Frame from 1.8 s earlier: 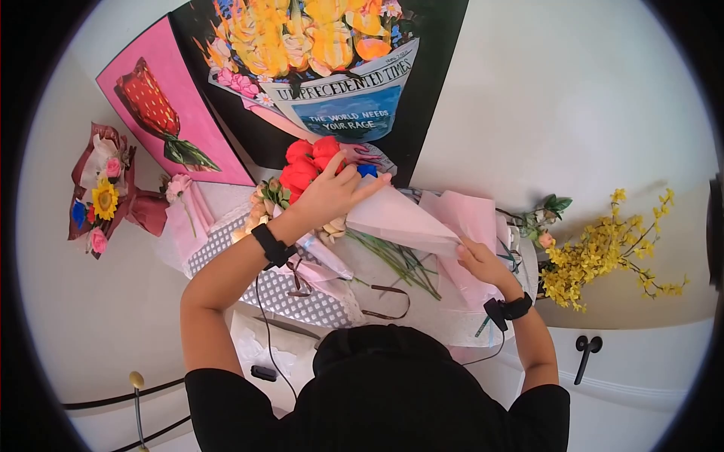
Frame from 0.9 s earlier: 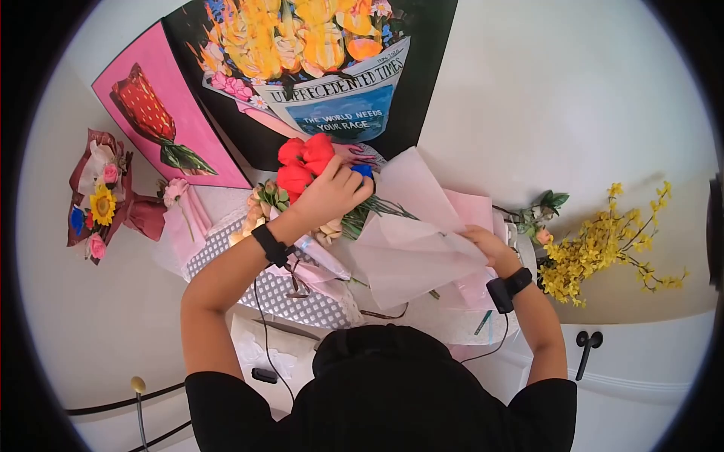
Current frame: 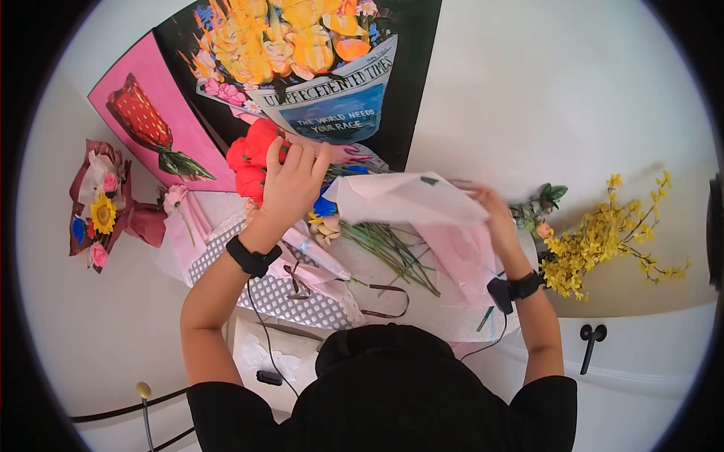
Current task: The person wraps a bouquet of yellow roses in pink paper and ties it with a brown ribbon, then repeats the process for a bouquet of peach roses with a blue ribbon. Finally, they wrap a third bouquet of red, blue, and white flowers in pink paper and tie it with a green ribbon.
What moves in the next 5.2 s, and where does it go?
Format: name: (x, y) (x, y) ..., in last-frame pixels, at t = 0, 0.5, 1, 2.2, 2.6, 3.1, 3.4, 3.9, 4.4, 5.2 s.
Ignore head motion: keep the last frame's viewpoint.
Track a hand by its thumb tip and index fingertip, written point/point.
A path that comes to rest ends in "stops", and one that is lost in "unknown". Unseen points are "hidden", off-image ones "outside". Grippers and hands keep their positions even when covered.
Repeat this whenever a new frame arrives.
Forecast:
bunch of red roses: (271, 165) (277, 156) (268, 159) (331, 213) (326, 208) (318, 212) (304, 216) stops
translucent pale pink wrapping paper: (405, 199) (395, 191) (389, 216) (454, 227) (450, 224) stops
bunch of peach roses: (263, 202) (263, 202) (263, 202) (263, 202) (263, 202) (263, 202) (263, 202) (266, 200) (238, 160) (298, 163)
pink wrapping paper: (317, 253) (317, 253) (317, 253) (317, 253) (317, 253) (317, 253) (317, 253) (304, 248) (279, 214) (355, 211)
light blue ribbon: (304, 245) (304, 245) (304, 245) hidden hidden hidden hidden (301, 244) (278, 213) (370, 216)
left hand: (315, 168)/(322, 145) (328, 164)/(335, 142) (318, 165)/(324, 147) (361, 248)/(388, 241) (368, 246)/(382, 238) (357, 255)/(385, 247) (321, 230)/(336, 219) (275, 222)/(279, 217) (241, 186)/(255, 174) (335, 199)/(353, 185)
right hand: (479, 194)/(471, 186) (432, 171)/(431, 167) (430, 198)/(429, 193) (473, 239)/(480, 238) (452, 280)/(438, 248) (432, 272)/(432, 234) (379, 271)/(369, 234) (370, 249)/(348, 232) (360, 236)/(351, 219) (381, 233)/(372, 209)

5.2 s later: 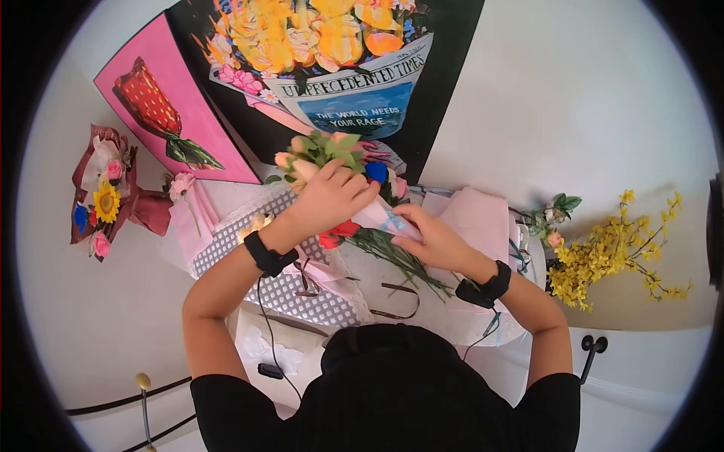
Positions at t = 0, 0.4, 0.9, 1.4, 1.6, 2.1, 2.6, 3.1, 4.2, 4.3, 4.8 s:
bunch of peach roses: (325, 164) (304, 141) (314, 144) (302, 160) (308, 160) (308, 184) (304, 181) (320, 192) (323, 187) (308, 171) (334, 187)
pink wrapping paper: (382, 217) (390, 218) (391, 219) (384, 220) (389, 230) (385, 221) (372, 229) (393, 234) (443, 230) (462, 233) (497, 228)
light blue ribbon: (393, 220) (386, 219) (395, 221) (380, 223) (378, 229) (447, 235) (473, 258) (497, 281) stops
left hand: (355, 199)/(375, 186) (355, 187)/(370, 177) (365, 188)/(386, 178) (350, 196)/(372, 177) (354, 198)/(377, 179) (341, 206)/(362, 187) (335, 207)/(354, 192) (366, 213)/(395, 194) (360, 188)/(389, 169) (344, 171)/(366, 157) (359, 206)/(369, 200)
right hand: (402, 237)/(394, 213) (426, 216)/(412, 203) (408, 209)/(412, 205) (433, 191)/(423, 187) (406, 222)/(399, 216) (472, 218)/(467, 227) (526, 238)/(527, 242) (422, 253)/(416, 229) (475, 256)/(469, 232) (497, 255)/(493, 232) (536, 256)/(537, 243)

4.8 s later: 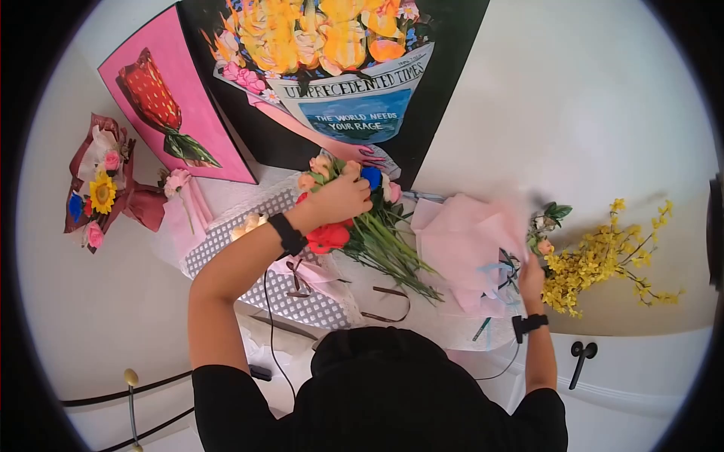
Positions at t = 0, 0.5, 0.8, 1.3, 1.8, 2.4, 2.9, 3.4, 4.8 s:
bunch of peach roses: (334, 184) (307, 218) (323, 226) stops
pink wrapping paper: (489, 229) (483, 241) (473, 232) (478, 238) stops
bunch of pale yellow roses: (249, 228) (249, 228) (249, 231) (249, 234) (190, 166) (368, 154) (348, 175) (319, 185) (300, 162)
pink wrapping paper: (313, 275) (313, 275) (313, 275) (311, 278) (270, 214) (413, 223) (405, 216) (399, 217) (390, 214)
brown ribbon: (296, 277) (296, 277) (296, 277) (294, 279) (246, 209) (413, 223) (410, 217) (427, 205) (414, 215)
left hand: (354, 208)/(363, 203) (341, 232)/(360, 216) (292, 197)/(298, 182) (273, 253)/(285, 247) (218, 181)/(216, 182) (385, 196)/(416, 180) (369, 195)/(378, 188) (348, 197)/(360, 187) (331, 188)/(344, 183)
right hand: (527, 262)/(528, 250) (508, 271)/(526, 252) (506, 266)/(517, 246) (510, 260)/(522, 244) (509, 248)/(513, 241) (415, 232)/(407, 214) (429, 215)/(427, 205) (458, 196)/(454, 205) (445, 219)/(431, 208)

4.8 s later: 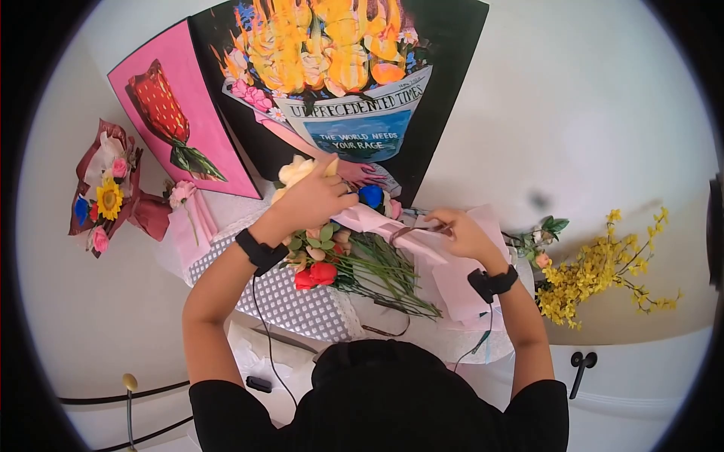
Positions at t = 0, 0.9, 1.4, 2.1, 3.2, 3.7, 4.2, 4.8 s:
bunch of pale yellow roses: (308, 181) (319, 189) (311, 212) (299, 201) (317, 197) (316, 186) (346, 168) (332, 191)
pink wrapping paper: (390, 231) (399, 237) (384, 243) (404, 228) (398, 248) (413, 247) (417, 172) (406, 202)
brown ribbon: (412, 231) (512, 280) stops
left hand: (334, 204)/(347, 201) (354, 209)/(357, 206) (349, 223)/(365, 214) (334, 218)/(337, 208) (353, 212)/(354, 203) (346, 206)/(352, 190) (373, 202)/(377, 186) (357, 212)/(361, 203)
right hand: (443, 235)/(430, 224) (463, 239)/(477, 210) (417, 265)/(410, 238) (456, 240)/(457, 237) (453, 228)/(450, 215) (465, 230)/(457, 213) (444, 212)/(429, 204) (456, 220)/(445, 212)

